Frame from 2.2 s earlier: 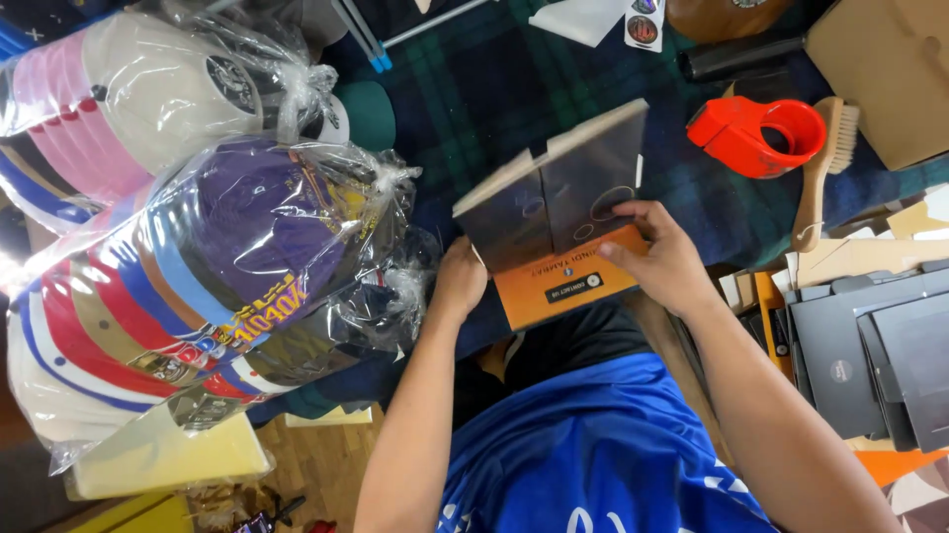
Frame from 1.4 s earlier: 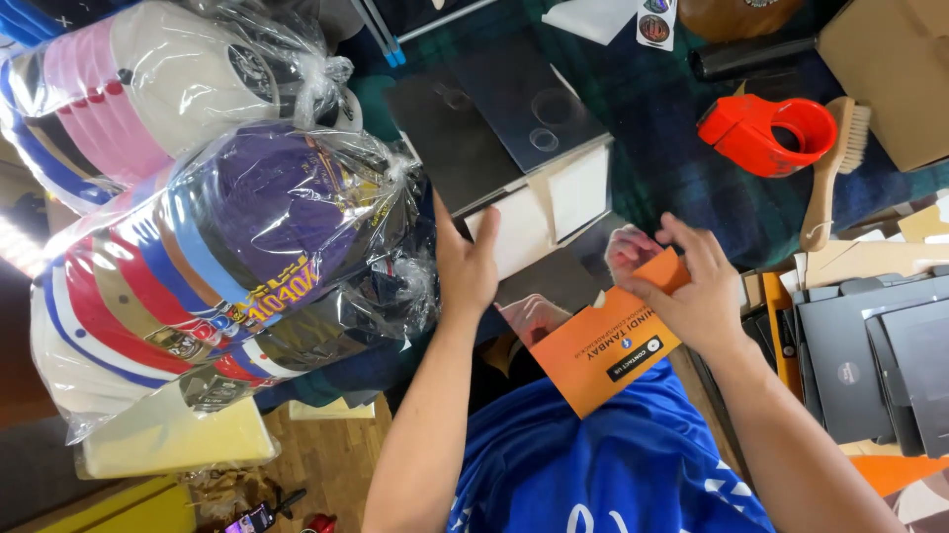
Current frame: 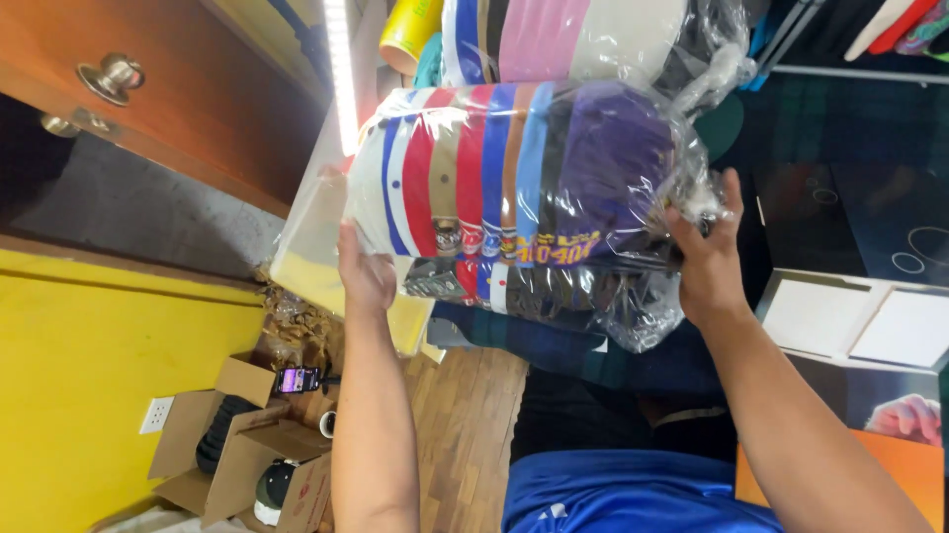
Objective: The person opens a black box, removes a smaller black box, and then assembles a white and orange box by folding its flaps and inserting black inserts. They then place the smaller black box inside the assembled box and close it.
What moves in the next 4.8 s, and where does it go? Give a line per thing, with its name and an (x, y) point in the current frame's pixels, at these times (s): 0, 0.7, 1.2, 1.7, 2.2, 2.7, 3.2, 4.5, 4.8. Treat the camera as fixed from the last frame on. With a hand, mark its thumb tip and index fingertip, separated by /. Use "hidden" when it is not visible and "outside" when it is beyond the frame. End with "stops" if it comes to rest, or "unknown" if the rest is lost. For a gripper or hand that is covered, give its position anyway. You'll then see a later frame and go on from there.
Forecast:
black and orange folding cardboard box with white interior: (857, 326) (857, 326) (857, 326) (857, 326) (857, 326) (857, 326) (872, 355) (845, 381) (864, 387)
bagged stack of caps with purple front cap: (519, 175) (463, 191) (433, 169) (444, 168) (438, 171) (432, 168) (414, 165) (478, 176) (478, 176)
bagged stack of caps with black front cap: (541, 293) (501, 307) (477, 287) (484, 277) stops
bagged stack of cream and pink caps: (578, 41) (578, 41) (578, 41) (579, 25) (565, 21) stops
left hand: (334, 212)/(369, 188) (316, 237)/(356, 210) (307, 209)/(332, 193) (313, 207)/(320, 165) (327, 217)/(308, 178) (304, 186)/(303, 176) (296, 195)/(302, 194) outside/(867, 468) (770, 463)/(792, 409)
right hand: (675, 239)/(680, 200) (623, 252)/(614, 228) (566, 199)/(589, 186) (679, 50)/(720, 32) (870, 128)/(839, 121) outside (925, 426)/(921, 421) (806, 438)/(853, 357) (853, 411)/(907, 389)

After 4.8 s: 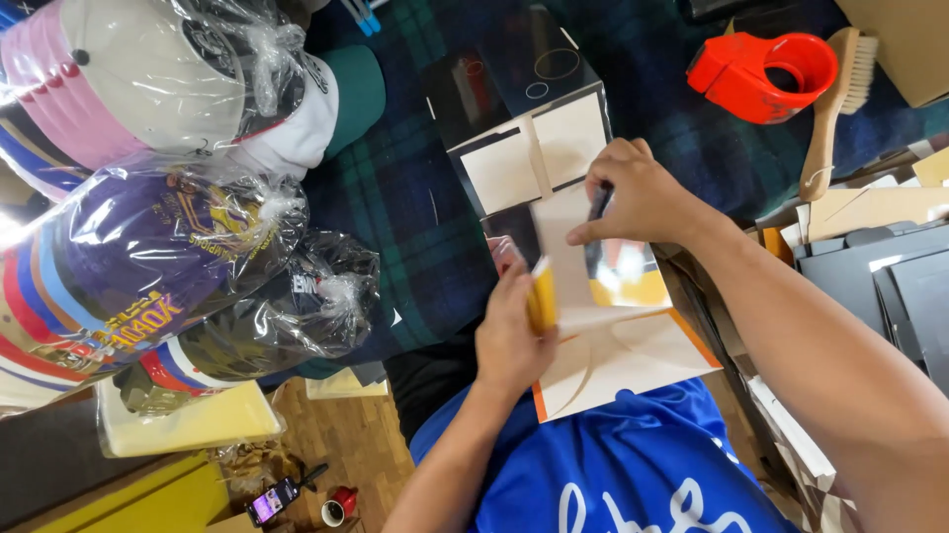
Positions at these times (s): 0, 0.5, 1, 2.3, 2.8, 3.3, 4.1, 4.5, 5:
black and orange folding cardboard box with white interior: (560, 222) (548, 218) (542, 207) (549, 180) (543, 184) (539, 167) (540, 153) (525, 174) (536, 204)
left hand: (553, 322)/(528, 275) (457, 304)/(477, 280) (534, 200)/(446, 146) (497, 145)/(461, 93) (484, 131)/(460, 140) (426, 162)/(383, 114) (455, 34)/outside (432, 80)/(467, 65) (466, 149)/(507, 174)
right hand: (571, 244)/(596, 200) (682, 216)/(669, 184) (539, 209)/(594, 116) (643, 150)/(628, 100) (563, 111)/(589, 81) (627, 90)/(665, 38) (679, 82)/(699, 64) (686, 116)/(703, 107) (694, 132)/(713, 123)

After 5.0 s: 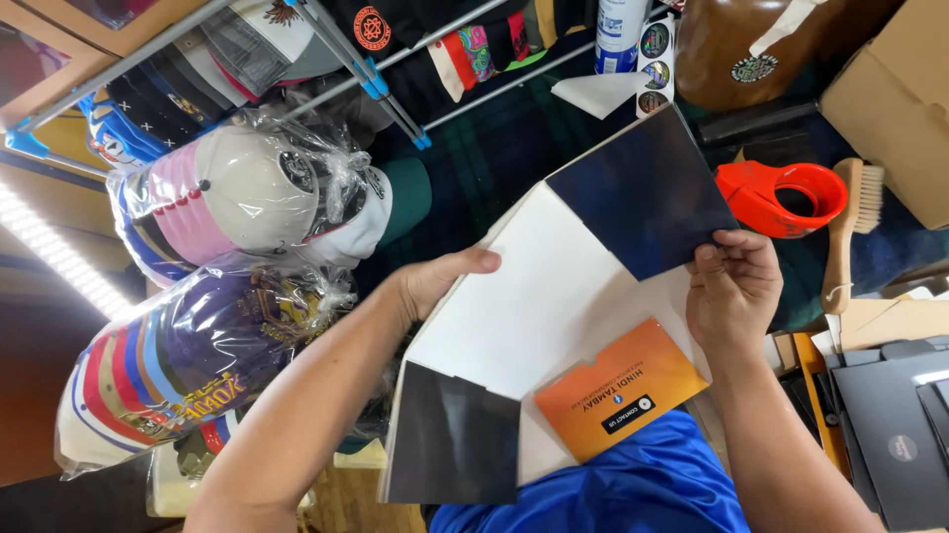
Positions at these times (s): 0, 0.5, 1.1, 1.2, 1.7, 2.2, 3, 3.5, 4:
black and orange folding cardboard box with white interior: (556, 311) (543, 282) (538, 275) (535, 264) (586, 290) (575, 285) (643, 291) (636, 263) (525, 217)
left hand: (494, 265)/(531, 280) (461, 187)/(484, 121) (451, 213)/(455, 140) (442, 200)/(438, 122) (509, 193)/(528, 144) (564, 277)/(558, 240) (490, 365)/(520, 349) (598, 365)/(596, 340) (577, 348)/(534, 295)
right hand: (704, 248)/(721, 242) (617, 235)/(674, 174) (653, 238)/(715, 163) (682, 284)/(727, 227) (749, 338)/(777, 295) (718, 372)/(733, 342) (889, 301)/(909, 288) unknown

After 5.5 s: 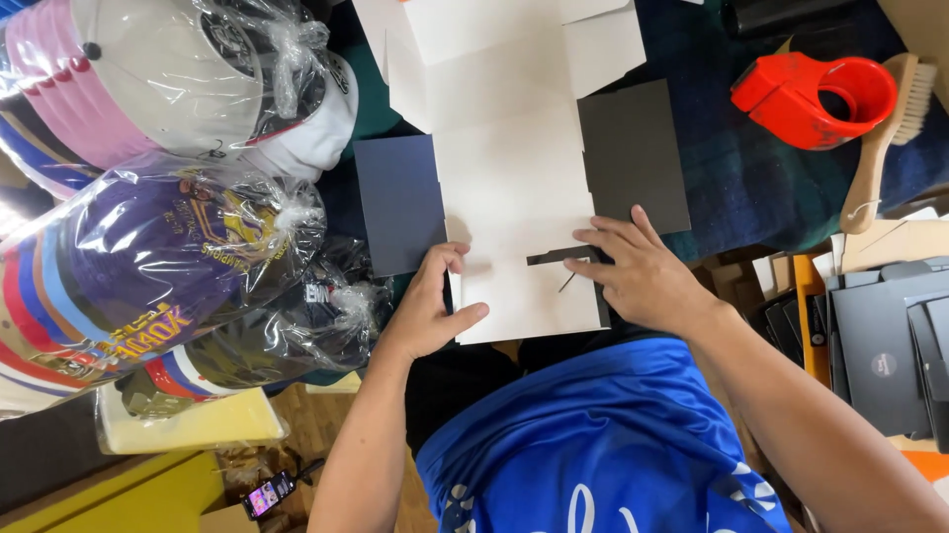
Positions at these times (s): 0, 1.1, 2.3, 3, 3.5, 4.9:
black and orange folding cardboard box with white interior: (507, 148) (506, 154) (515, 147) (513, 173) (533, 176) (537, 147)
left hand: (485, 311)/(456, 276) (464, 315)/(469, 301) (570, 322)/(583, 293) (538, 321)/(544, 288) (559, 329)/(574, 305) (568, 281)/(600, 211)
right hand: (608, 274)/(569, 264) (673, 241)/(681, 159) (615, 219)/(608, 202) (597, 306)/(583, 227) (685, 263)/(720, 249) (588, 229)/(592, 210)

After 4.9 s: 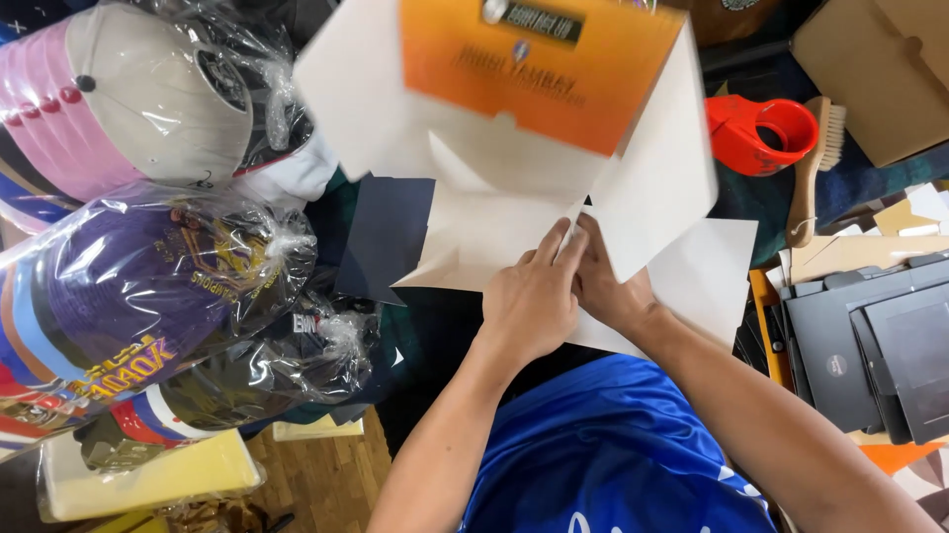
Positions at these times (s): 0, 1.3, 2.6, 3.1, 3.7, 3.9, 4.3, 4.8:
black and orange folding cardboard box with white interior: (519, 178) (523, 220) (508, 166) (510, 150) (533, 160) (520, 164) (553, 168) (572, 157)
left hand: (557, 299)/(582, 234) (567, 282)/(589, 214) (558, 296)/(561, 279) (520, 295)/(533, 271) (485, 325)/(511, 280) (485, 330)/(509, 288) (492, 347)/(516, 310) (522, 344)/(567, 306)
right hand: (568, 253)/(570, 236) (622, 212)/(613, 196) (596, 118)/(620, 110) (589, 139)/(581, 134) (598, 180)/(590, 171) (602, 195)/(586, 193) (616, 221)/(604, 229) (633, 236)/(675, 215)

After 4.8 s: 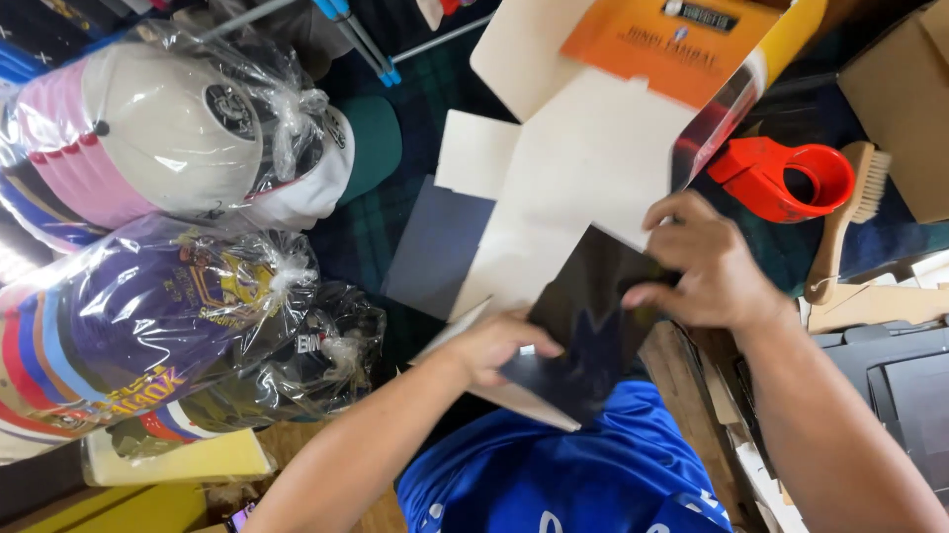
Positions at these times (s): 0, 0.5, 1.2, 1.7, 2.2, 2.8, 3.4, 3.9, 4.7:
black and orange folding cardboard box with white interior: (571, 207) (531, 195) (484, 178) (472, 140) (479, 145) (479, 161) (491, 167) (509, 180) (506, 141)
left hand: (505, 392)/(557, 350) (586, 392)/(594, 361) (382, 40)/(295, 13) (315, 129)/(308, 107) (516, 156)/(535, 154) (576, 150)/(573, 92) (559, 121)/(538, 48) (626, 167)/(621, 143) (598, 115)/(589, 80)
right hand: (623, 300)/(671, 277) (582, 240)/(623, 217) (559, 194)/(596, 167) (555, 126)/(568, 93) (567, 87)/(558, 72) (596, 146)/(609, 106) (632, 217)/(636, 170) (653, 214)/(658, 180) (665, 251)/(613, 202)

